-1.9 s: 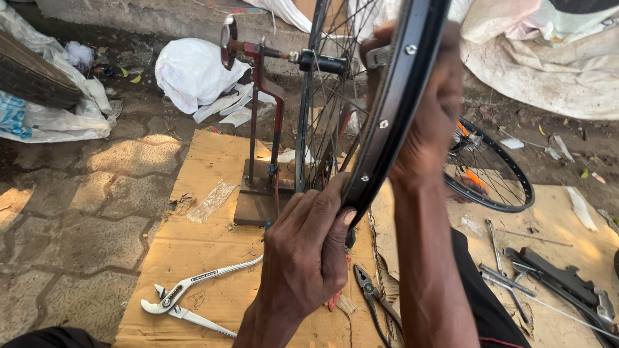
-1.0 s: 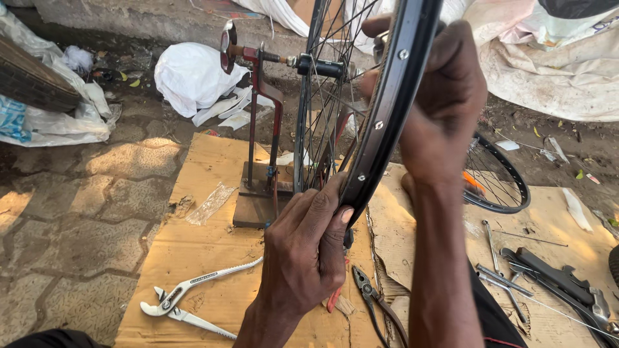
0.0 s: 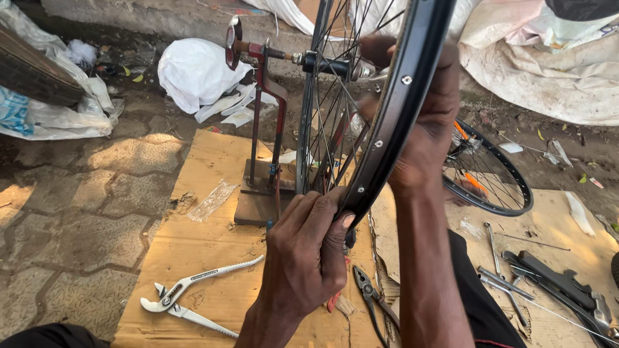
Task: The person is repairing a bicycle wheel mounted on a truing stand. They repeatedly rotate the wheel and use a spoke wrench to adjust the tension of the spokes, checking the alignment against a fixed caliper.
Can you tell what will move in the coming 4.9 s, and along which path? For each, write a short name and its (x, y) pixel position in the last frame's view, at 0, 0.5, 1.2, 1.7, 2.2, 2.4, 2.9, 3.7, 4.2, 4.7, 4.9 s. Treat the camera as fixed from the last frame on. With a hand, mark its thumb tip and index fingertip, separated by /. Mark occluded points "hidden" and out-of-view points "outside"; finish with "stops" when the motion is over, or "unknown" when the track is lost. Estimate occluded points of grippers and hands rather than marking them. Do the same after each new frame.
black spoked bicycle wheel: (368, 104) (371, 108) (368, 112) (368, 111) (373, 108) (373, 108) (371, 111) (375, 117) (376, 112) stops
round silver spoke wrench: (385, 74) (392, 64) (364, 94) (364, 103) (369, 105) (371, 106) (373, 107) (377, 107) (384, 76) (367, 107) hidden
left hand: (341, 213)/(343, 193) (344, 213)/(345, 198) (347, 209)/(342, 178) (340, 209)/(344, 183) (343, 211)/(349, 185) (342, 208)/(348, 183) (356, 197)/(351, 170) (347, 208)/(349, 184) (349, 205)/(350, 180) (350, 207)/(347, 182) (350, 210)/(349, 187)
right hand: (373, 90)/(399, 69) (393, 87)/(421, 91) (370, 112)/(371, 91) (394, 108)/(370, 98) (377, 120)/(376, 95) (368, 118)/(401, 99) (387, 97)/(401, 94) (380, 112)/(393, 92) (382, 100)/(409, 106) (411, 103)/(372, 103) (398, 93)/(378, 86)

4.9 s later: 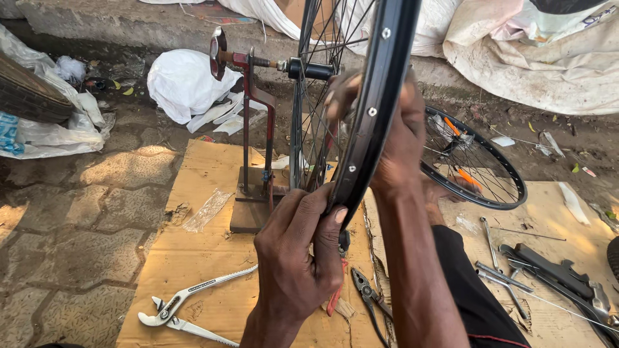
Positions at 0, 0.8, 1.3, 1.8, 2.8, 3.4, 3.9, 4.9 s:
black spoked bicycle wheel: (354, 106) (345, 109) (350, 106) (350, 105) (349, 105) (350, 110) (363, 131) hidden
round silver spoke wrench: hidden hidden hidden hidden hidden (347, 102) (380, 224) (345, 265)
left hand: (334, 209)/(332, 186) (339, 196)/(328, 173) (332, 205)/(331, 190) (332, 207)/(332, 194) (339, 197)/(334, 194) (336, 201)/(330, 207) (272, 215)/(279, 211) unknown
right hand: (373, 90)/(354, 84) (364, 104)/(385, 96) (380, 94)/(353, 83) (349, 91)/(386, 122) (363, 110)/(356, 95) (348, 117)/(372, 125) (369, 239)/(378, 236) (334, 279)/(345, 273)

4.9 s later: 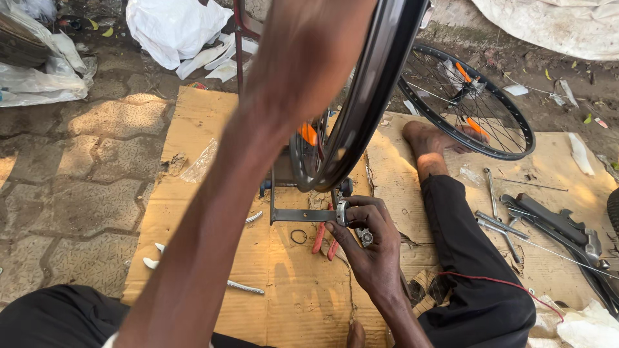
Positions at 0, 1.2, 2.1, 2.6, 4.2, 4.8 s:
black spoked bicycle wheel: hidden (341, 53) (343, 58) (353, 53) (386, 37) (386, 37)
right hand: (330, 226)/(342, 220) (330, 227)/(341, 217) (332, 228)/(343, 218) (332, 230)/(343, 221) outside outside/(421, 7)

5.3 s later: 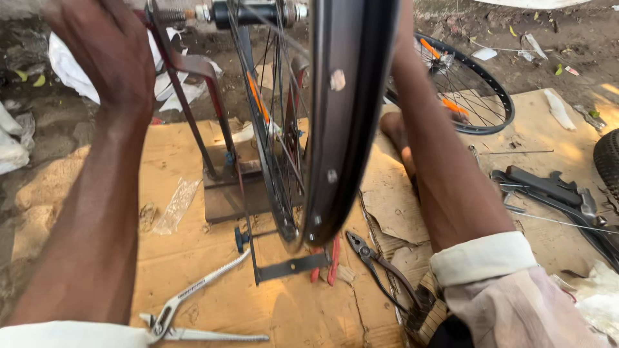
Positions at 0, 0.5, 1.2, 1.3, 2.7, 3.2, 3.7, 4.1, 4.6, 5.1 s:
black spoked bicycle wheel: (314, 111) (314, 111) (314, 111) (314, 111) (288, 114) (311, 125) (283, 121) (291, 128) (305, 141) (291, 142)
round silver spoke wrench: hidden hidden hidden hidden hidden hidden hidden (369, 171) (351, 225) (337, 243)
left hand: outside/(113, 11) outside outside outside/(123, 1) (202, 206)/(236, 210) (254, 242)/(254, 225) (300, 250)/(271, 232) (290, 245)/(271, 230) (289, 246)/(267, 226) (248, 222)/(262, 209)
right hand: outside/(370, 14) outside/(362, 9) outside outside unknown

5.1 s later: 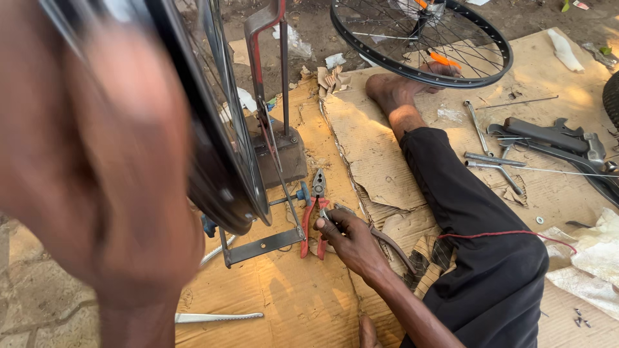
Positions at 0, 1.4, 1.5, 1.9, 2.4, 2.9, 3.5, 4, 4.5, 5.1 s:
black spoked bicycle wheel: (184, 97) (177, 98) (177, 98) (171, 100) (175, 101) (175, 100) (172, 101) (164, 99) stops
round silver spoke wrench: (324, 216) (356, 181) (356, 182) (347, 189) (345, 195) (345, 196) (345, 197) (344, 199) stops
left hand: (181, 200)/(214, 186) (144, 214)/(216, 170) (161, 199)/(220, 169) (195, 230)/(203, 190) (247, 209)/(228, 205) (249, 214)/(230, 206) (250, 214)/(237, 207) (252, 224)/(220, 196) (248, 218)/(243, 205) (225, 216)/(215, 203)
right hand: (317, 222)/(321, 234) (354, 186)/(336, 198) (355, 187)/(337, 199) (345, 196)/(329, 206) (341, 201)/(329, 211) (341, 202)/(328, 211) (341, 205)/(329, 213) (339, 205)/(326, 214) stops

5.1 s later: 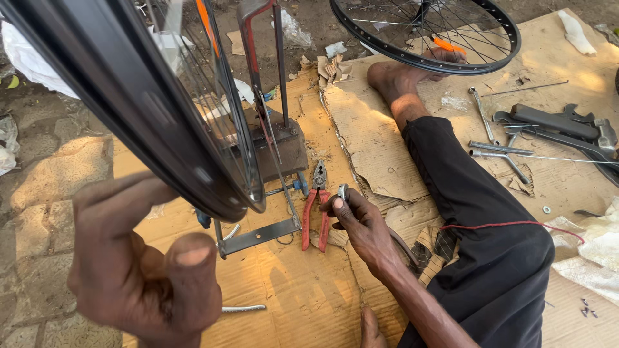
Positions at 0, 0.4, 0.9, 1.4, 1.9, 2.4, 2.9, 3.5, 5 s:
black spoked bicycle wheel: (155, 92) (149, 91) (141, 90) (141, 93) (182, 92) (133, 59) outside outside outside
round silver spoke wrench: (341, 192) (341, 194) (338, 195) (310, 179) (284, 177) hidden hidden hidden hidden
left hand: (216, 212)/(207, 198) (238, 222)/(216, 209) (242, 222)/(237, 215) (234, 224)/(218, 211) (238, 218)/(229, 205) (168, 148)/(107, 85) (105, 33)/outside outside (192, 152)/(97, 76)
right hand: (336, 201)/(326, 206) (334, 202)/(328, 206) (332, 204)/(326, 203) (307, 200)/(309, 161) (285, 198)/(279, 153) (209, 124)/(195, 59) outside outside outside

